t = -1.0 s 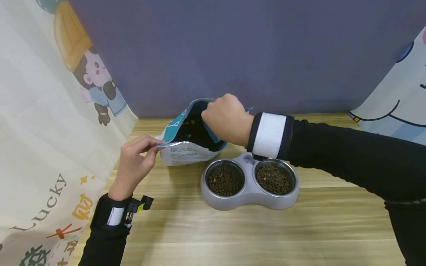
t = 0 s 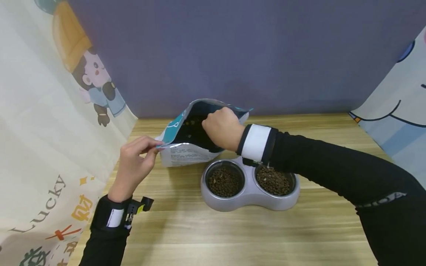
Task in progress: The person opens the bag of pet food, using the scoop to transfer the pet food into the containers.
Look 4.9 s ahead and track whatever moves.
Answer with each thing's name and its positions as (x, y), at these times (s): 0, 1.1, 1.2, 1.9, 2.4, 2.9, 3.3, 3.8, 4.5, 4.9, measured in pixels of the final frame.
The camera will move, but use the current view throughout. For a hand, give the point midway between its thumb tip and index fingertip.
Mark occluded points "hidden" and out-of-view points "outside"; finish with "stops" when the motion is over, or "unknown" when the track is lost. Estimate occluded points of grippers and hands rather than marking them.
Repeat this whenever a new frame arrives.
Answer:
blue plastic scoop: hidden (210, 137) (209, 137) (201, 136) (199, 134) (199, 133) (199, 132) (200, 132) (203, 131) (205, 130)
right hand: (217, 130) (211, 132) (212, 133) (208, 133) (207, 132) (208, 131) (210, 131) (211, 128) (221, 128) (227, 127)

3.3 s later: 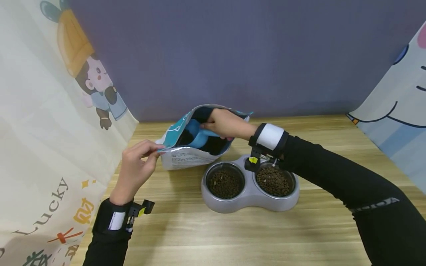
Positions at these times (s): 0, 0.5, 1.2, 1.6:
right hand: (210, 133) (211, 130) (221, 130) (226, 129)

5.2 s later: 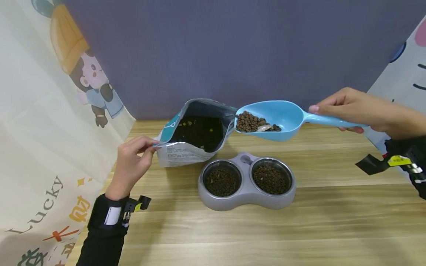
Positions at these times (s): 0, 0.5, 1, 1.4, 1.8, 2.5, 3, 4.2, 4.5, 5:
blue plastic scoop: (283, 120) (279, 139) (267, 155) (259, 164) (254, 165) (252, 160) (252, 157) (262, 157) (274, 157) (299, 162)
right hand: (321, 117) (312, 134) (294, 149) (285, 154) (275, 155) (271, 151) (270, 149) (284, 153) (298, 153) (321, 156)

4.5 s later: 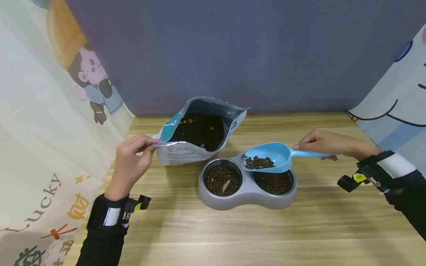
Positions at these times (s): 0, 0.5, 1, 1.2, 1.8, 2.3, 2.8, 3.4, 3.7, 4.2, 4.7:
blue plastic scoop: (276, 157) (301, 162) (307, 162) (308, 162) (309, 161) (305, 159) (301, 156) (304, 139) (310, 133) (315, 133) (316, 137)
right hand: (301, 153) (325, 156) (336, 154) (336, 153) (329, 154) (326, 151) (331, 155) (329, 152) (330, 149) (333, 148) (332, 154)

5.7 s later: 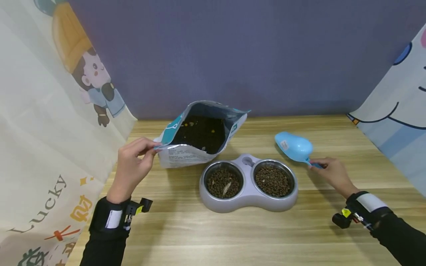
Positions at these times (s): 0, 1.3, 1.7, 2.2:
right hand: (314, 166) (311, 172) (317, 154) (266, 108)

